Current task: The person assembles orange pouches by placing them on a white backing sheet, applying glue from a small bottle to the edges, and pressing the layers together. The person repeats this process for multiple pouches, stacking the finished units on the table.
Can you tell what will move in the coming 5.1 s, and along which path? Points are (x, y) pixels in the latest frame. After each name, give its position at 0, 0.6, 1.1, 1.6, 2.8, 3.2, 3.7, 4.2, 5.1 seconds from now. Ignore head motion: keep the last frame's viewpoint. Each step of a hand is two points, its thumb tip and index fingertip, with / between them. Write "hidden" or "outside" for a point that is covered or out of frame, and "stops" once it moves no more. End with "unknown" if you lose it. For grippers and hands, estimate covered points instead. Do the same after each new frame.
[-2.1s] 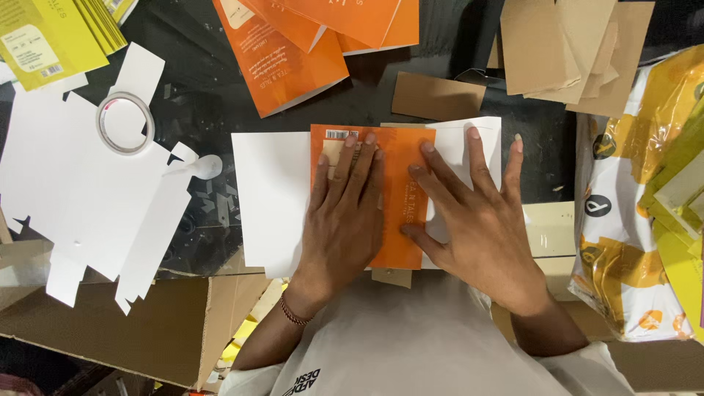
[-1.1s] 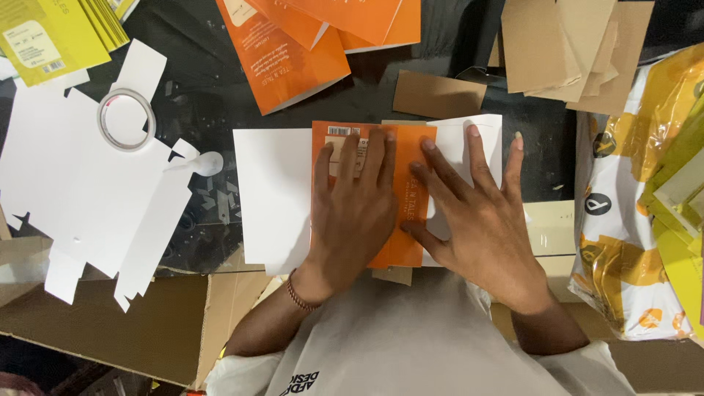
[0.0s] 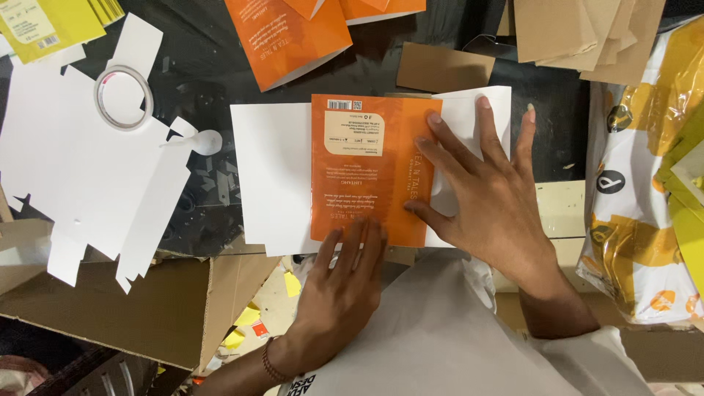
orange printed pouch: (374, 171) (374, 171) (374, 171) (374, 171) (371, 172) (365, 97) (373, 81) outside outside
glue-stained cardboard strip: (400, 255) (400, 255) (400, 255) (400, 255) (400, 255) (400, 255) (426, 226) (412, 193) (310, 171)
left hand: (365, 257)/(379, 226) (385, 198)/(395, 162) (376, 163)/(395, 118) (365, 262)/(380, 239) (348, 185)/(318, 160) (322, 108)/(305, 104) (311, 108)/(303, 107) outside (315, 182)/(310, 199)
right hand: (411, 199)/(423, 142) (414, 202)/(422, 140) (411, 194)/(422, 138) (409, 199)/(421, 139) (406, 252)/(413, 260) (408, 247)/(419, 253) (424, 226)/(421, 247) (467, 233)/(471, 267) (460, 173)/(509, 118)

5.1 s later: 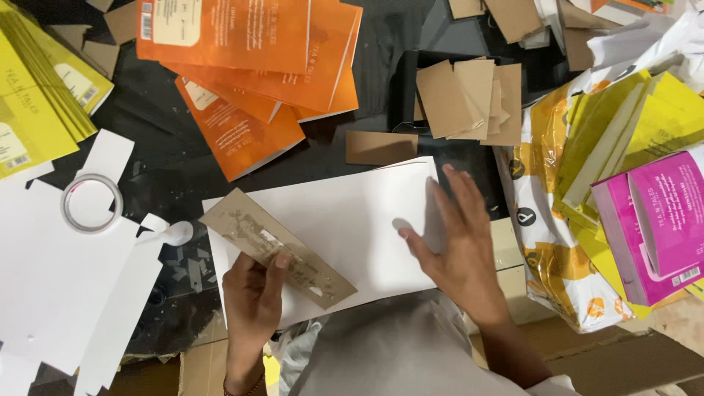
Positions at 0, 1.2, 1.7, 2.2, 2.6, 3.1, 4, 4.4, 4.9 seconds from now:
orange pouch sheet with white inside: (336, 236) (329, 245) (305, 245) (324, 244) (310, 247) stops
glue-stained cardboard strip: (278, 249) (282, 249) (288, 246) (294, 250) (338, 238) (344, 237) stops
left hand: (283, 256)/(281, 272) (291, 256)/(280, 276) (298, 252)/(297, 255) (304, 246)/(295, 236) (323, 230)/(318, 197) (332, 229)/(325, 198) (334, 238)/(329, 202) stops
right hand: (405, 229)/(432, 182) (450, 241)/(431, 242) (398, 266)/(392, 200) (373, 241)/(363, 191) (365, 238)/(361, 192) (364, 238)/(360, 192) stops

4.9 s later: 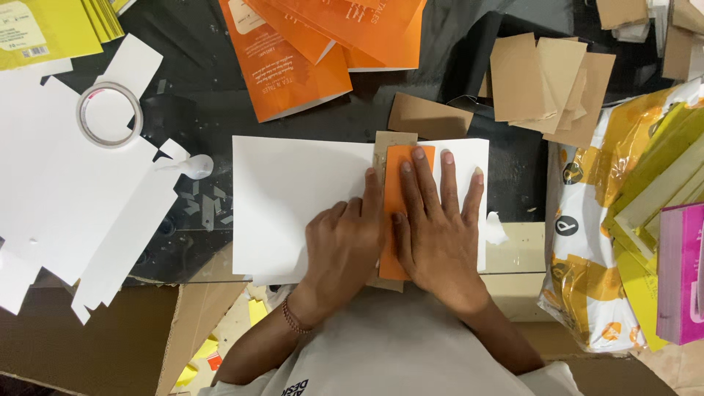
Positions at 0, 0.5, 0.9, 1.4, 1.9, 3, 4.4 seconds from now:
orange pouch sheet with white inside: (352, 209) (352, 207) (347, 208) (339, 216) (336, 213) (346, 208) (346, 208)
small white glue bottle: (196, 167) (196, 167) (196, 167) (196, 167) (165, 184) (322, 263) (330, 249)
left hand: (362, 209)/(371, 173) (375, 205)/(390, 180) (360, 210)/(375, 182) (191, 176)/(111, 150) (169, 172)/(166, 151) (354, 273)/(337, 250) (361, 252)/(341, 235)
right hand: (396, 212)/(400, 163) (401, 218)/(398, 173) (397, 246)/(399, 190) (396, 252)/(400, 193) (393, 253)/(397, 191) (392, 253)/(397, 210) (393, 251)/(401, 209)

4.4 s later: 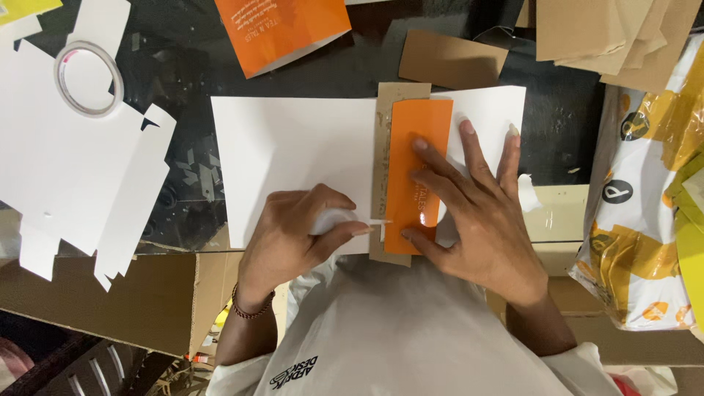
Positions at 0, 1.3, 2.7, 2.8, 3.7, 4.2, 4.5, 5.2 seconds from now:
orange pouch sheet with white inside: (350, 176) (360, 177) (342, 177) (341, 177) (318, 199) (383, 190) (386, 189) (382, 183)
small white glue bottle: (333, 222) (327, 138) (186, 97) stops
left hand: (366, 228)/(344, 208) (361, 127)/(340, 120) (184, 106)/(172, 102) (192, 112)/(151, 83) (112, 253)/(222, 124) (332, 256)/(350, 142) (380, 219)/(388, 143) (385, 179)/(377, 121)

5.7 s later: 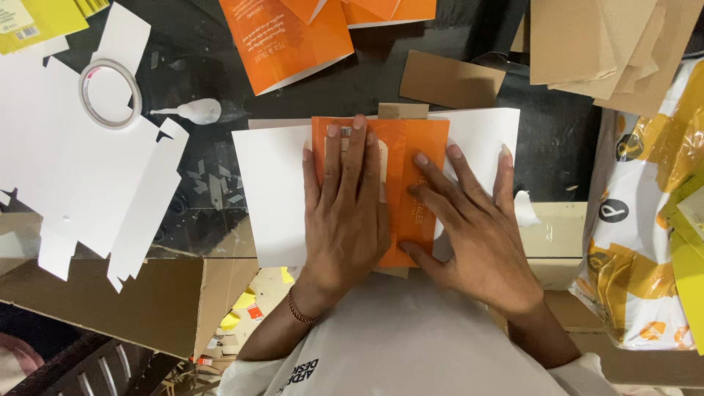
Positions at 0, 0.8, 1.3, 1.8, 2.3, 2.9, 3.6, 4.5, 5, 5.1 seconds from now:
left hand: (376, 190)/(375, 137) (391, 201)/(396, 153) (393, 201)/(392, 152) (393, 196)/(392, 150) (392, 198)/(392, 152) (394, 203)/(394, 152) (393, 198)/(394, 151) (387, 238)/(398, 198) (388, 280)/(394, 252) (386, 287)/(391, 262)

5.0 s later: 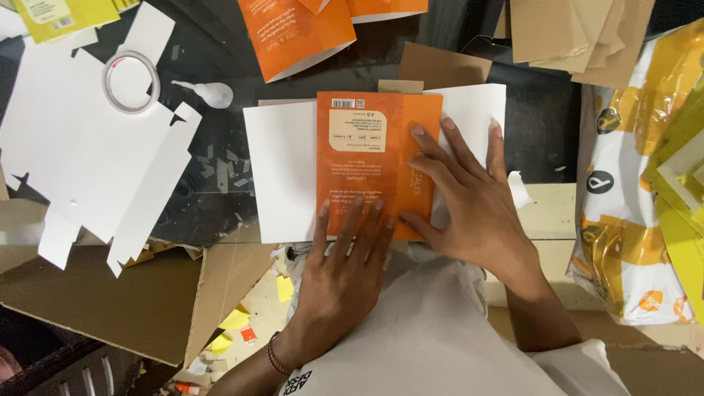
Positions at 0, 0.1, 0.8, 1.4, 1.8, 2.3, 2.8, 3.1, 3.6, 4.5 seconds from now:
left hand: (387, 248)/(392, 218) (386, 256)/(390, 229) (396, 184)/(394, 151) (390, 124)/(403, 86) (395, 145)/(401, 106) (390, 243)/(391, 217) (388, 175)/(392, 146) (393, 146)/(396, 108) (406, 114)/(403, 88) (383, 103)/(376, 89)
right hand: (405, 215)/(412, 167) (404, 215)/(411, 169) (410, 216)/(412, 163) (409, 207)/(415, 155) (406, 210)/(413, 159) (409, 212)/(415, 160) (409, 211)/(415, 163) (409, 213)/(412, 162) (408, 209)/(409, 160) (412, 199)/(420, 152)

